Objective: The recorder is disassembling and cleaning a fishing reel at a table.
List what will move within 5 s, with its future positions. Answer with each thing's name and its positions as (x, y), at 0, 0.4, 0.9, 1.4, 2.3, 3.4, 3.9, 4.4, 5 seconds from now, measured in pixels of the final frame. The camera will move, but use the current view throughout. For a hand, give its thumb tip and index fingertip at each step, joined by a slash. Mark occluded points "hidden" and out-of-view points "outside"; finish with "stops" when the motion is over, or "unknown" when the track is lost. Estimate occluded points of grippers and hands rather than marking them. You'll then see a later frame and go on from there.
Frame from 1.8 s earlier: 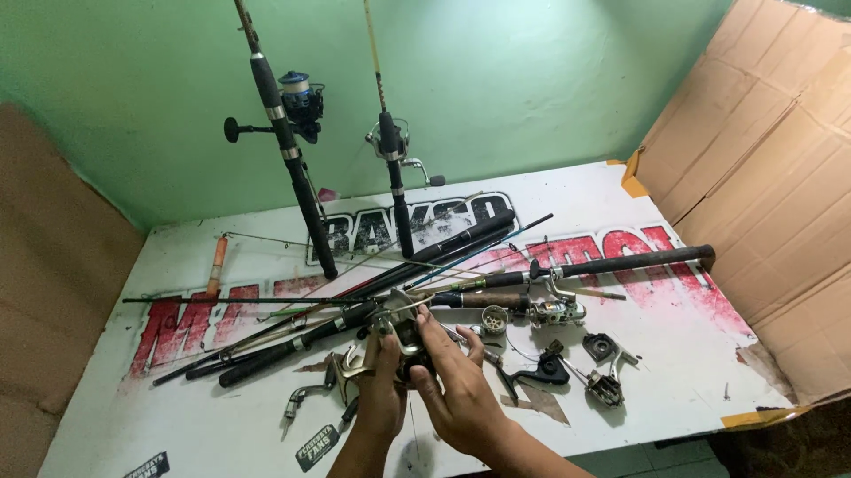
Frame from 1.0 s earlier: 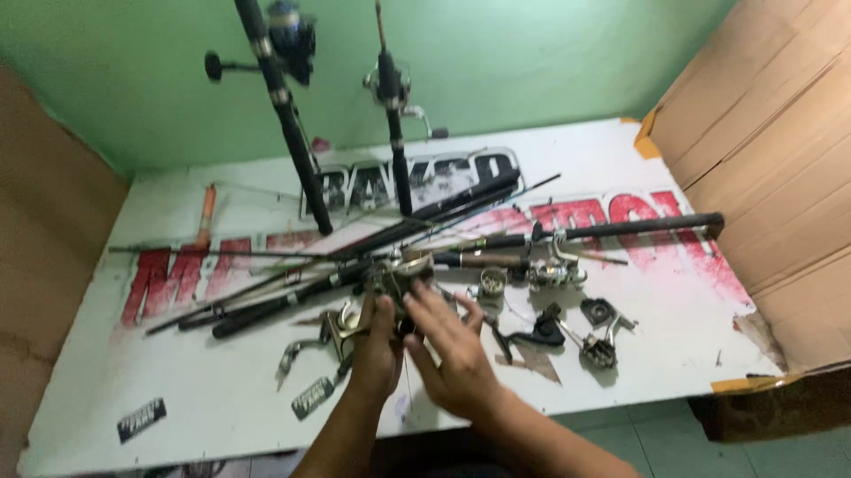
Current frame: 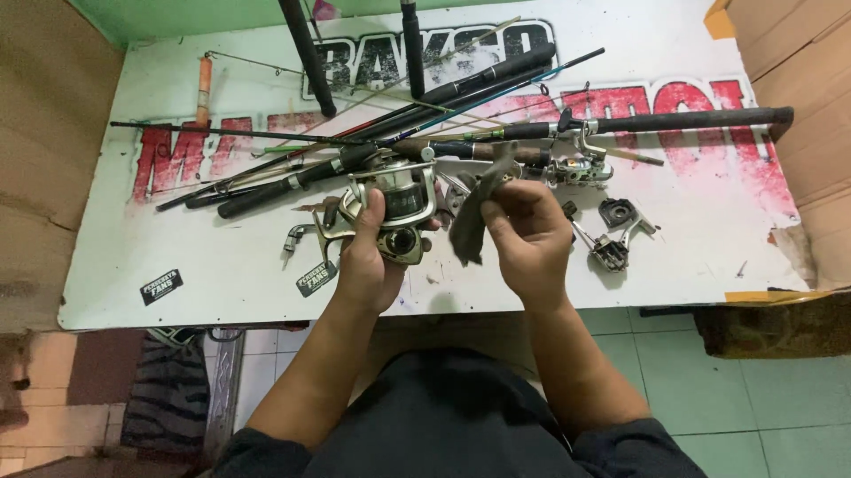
silver and gold spinning reel: (398, 206) (426, 201) (427, 184) (433, 182) (416, 178) (417, 180) (412, 179) (406, 175) (409, 182)
gray cleaning cloth: (477, 206) (462, 213) (462, 194) (453, 200) (433, 199) (427, 196) (425, 197) (415, 194) hidden
left hand: (369, 189)/(415, 179) (410, 215)/(422, 198) (416, 200)/(422, 177) (420, 193)/(431, 175) (409, 189)/(405, 163) (402, 190)/(402, 170) (398, 192)/(403, 179) (393, 188)/(397, 171) (399, 198)/(390, 175)
right hand: (481, 207)/(492, 195) (450, 216)/(452, 207) (455, 208)/(455, 199) (445, 213)/(445, 199) (432, 204)/(430, 199) (431, 195)/(429, 185) (427, 201)/(427, 194) (415, 216)/(409, 202) (416, 217)/(412, 209)

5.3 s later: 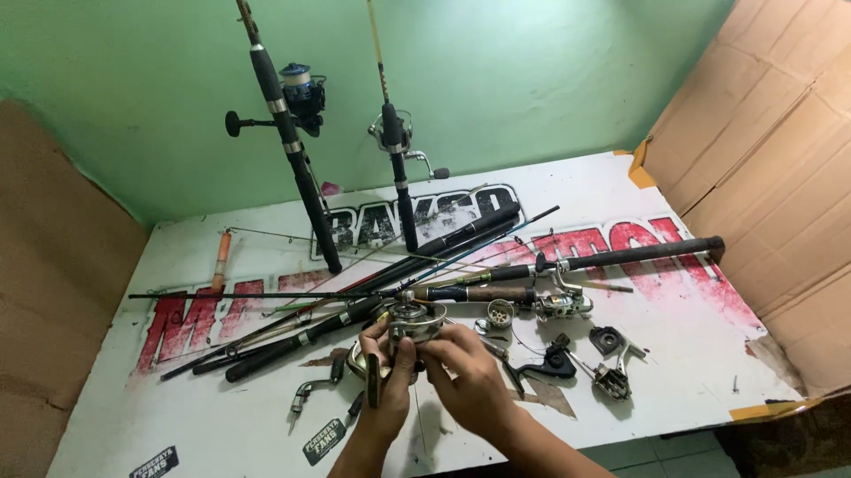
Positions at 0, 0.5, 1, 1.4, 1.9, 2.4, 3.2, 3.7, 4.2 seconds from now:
right hand: (425, 358)/(419, 350) (426, 358)/(424, 350) (432, 352)/(431, 349) (430, 356)/(430, 351) (428, 359)/(427, 354) (433, 347)/(432, 335) (431, 355)/(431, 355) stops

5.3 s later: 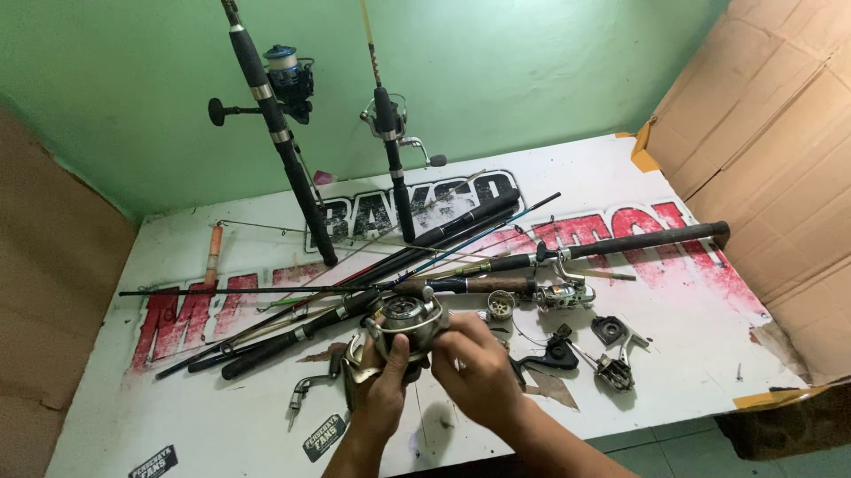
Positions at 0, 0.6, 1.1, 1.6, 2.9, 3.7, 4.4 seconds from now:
left hand: (397, 340)/(399, 314) (390, 335)/(401, 312) (390, 337)/(393, 311) (392, 335)/(396, 318) (393, 336)/(392, 319) (393, 336)/(396, 323) (376, 335)/(395, 328)

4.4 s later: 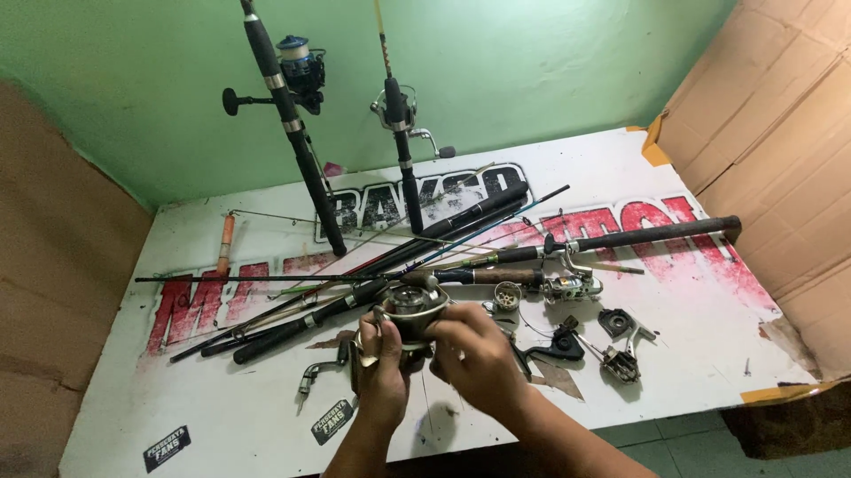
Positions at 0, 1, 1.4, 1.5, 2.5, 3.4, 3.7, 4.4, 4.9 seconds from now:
left hand: (383, 325)/(402, 318) (384, 325)/(399, 311) (392, 329)/(394, 302) (392, 330)/(395, 314) (395, 329)/(409, 314) (396, 334)/(406, 304) (395, 334)/(413, 312) (401, 337)/(422, 312) (398, 338)/(420, 314)
right hand: (436, 337)/(432, 333) (426, 354)/(421, 348) (435, 343)/(428, 336) (434, 337)/(427, 327) (444, 340)/(439, 326) (429, 345)/(423, 335) (430, 345)/(425, 336) (436, 335)/(435, 327) (439, 338)/(434, 328)

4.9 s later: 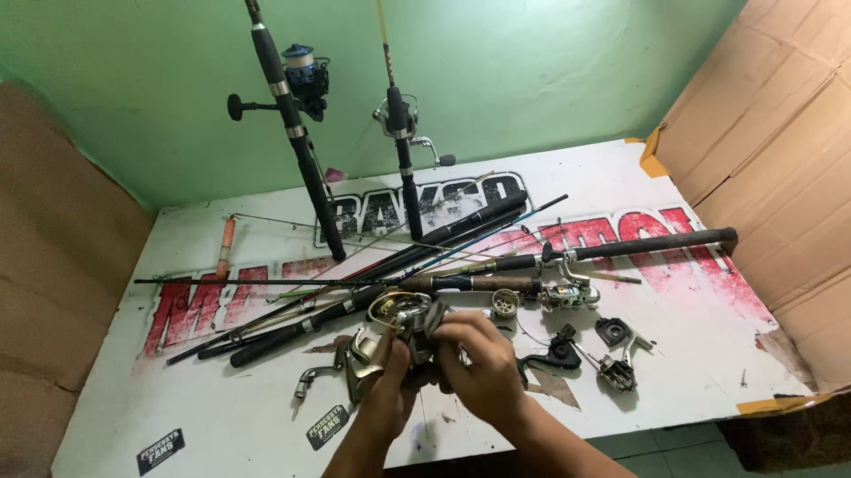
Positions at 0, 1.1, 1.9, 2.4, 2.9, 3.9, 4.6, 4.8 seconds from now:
left hand: (399, 342)/(421, 319) (417, 352)/(413, 320) (413, 354)/(407, 319) (416, 353)/(409, 316) stops

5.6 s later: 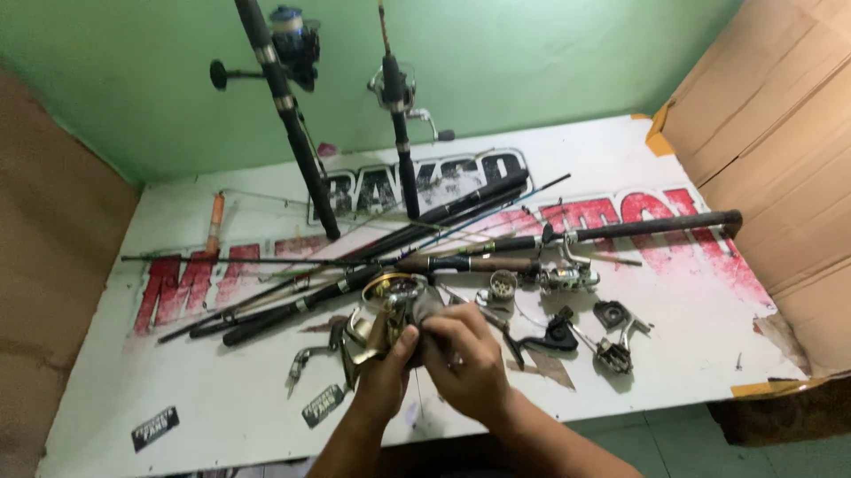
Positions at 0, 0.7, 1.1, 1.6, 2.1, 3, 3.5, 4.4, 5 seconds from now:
silver and gold spinning reel: (395, 312) (400, 324) (404, 319) (369, 314) (424, 334) (370, 308) (377, 310) (361, 318) (361, 308)
gray cleaning cloth: (427, 316) (435, 308) (445, 288) (527, 293) stops
slim screwdriver: hidden hidden hidden (478, 294) (478, 294) (478, 294) (473, 309) (454, 331) (450, 333)
left hand: (411, 335)/(412, 308) (399, 339)/(401, 312) (416, 330)/(416, 323) (377, 320)/(372, 298) (441, 372)/(429, 325) (370, 318)/(370, 292) (362, 316)/(369, 303) (343, 312)/(364, 298) (363, 315)/(353, 296)
right hand: (425, 341)/(424, 327) (434, 316)/(432, 309) (445, 302)/(443, 295) (535, 283)/(532, 270) (436, 359)/(439, 299) (530, 276)/(533, 263) (499, 327)/(489, 311) (471, 343)/(462, 333) (470, 338)/(455, 339)

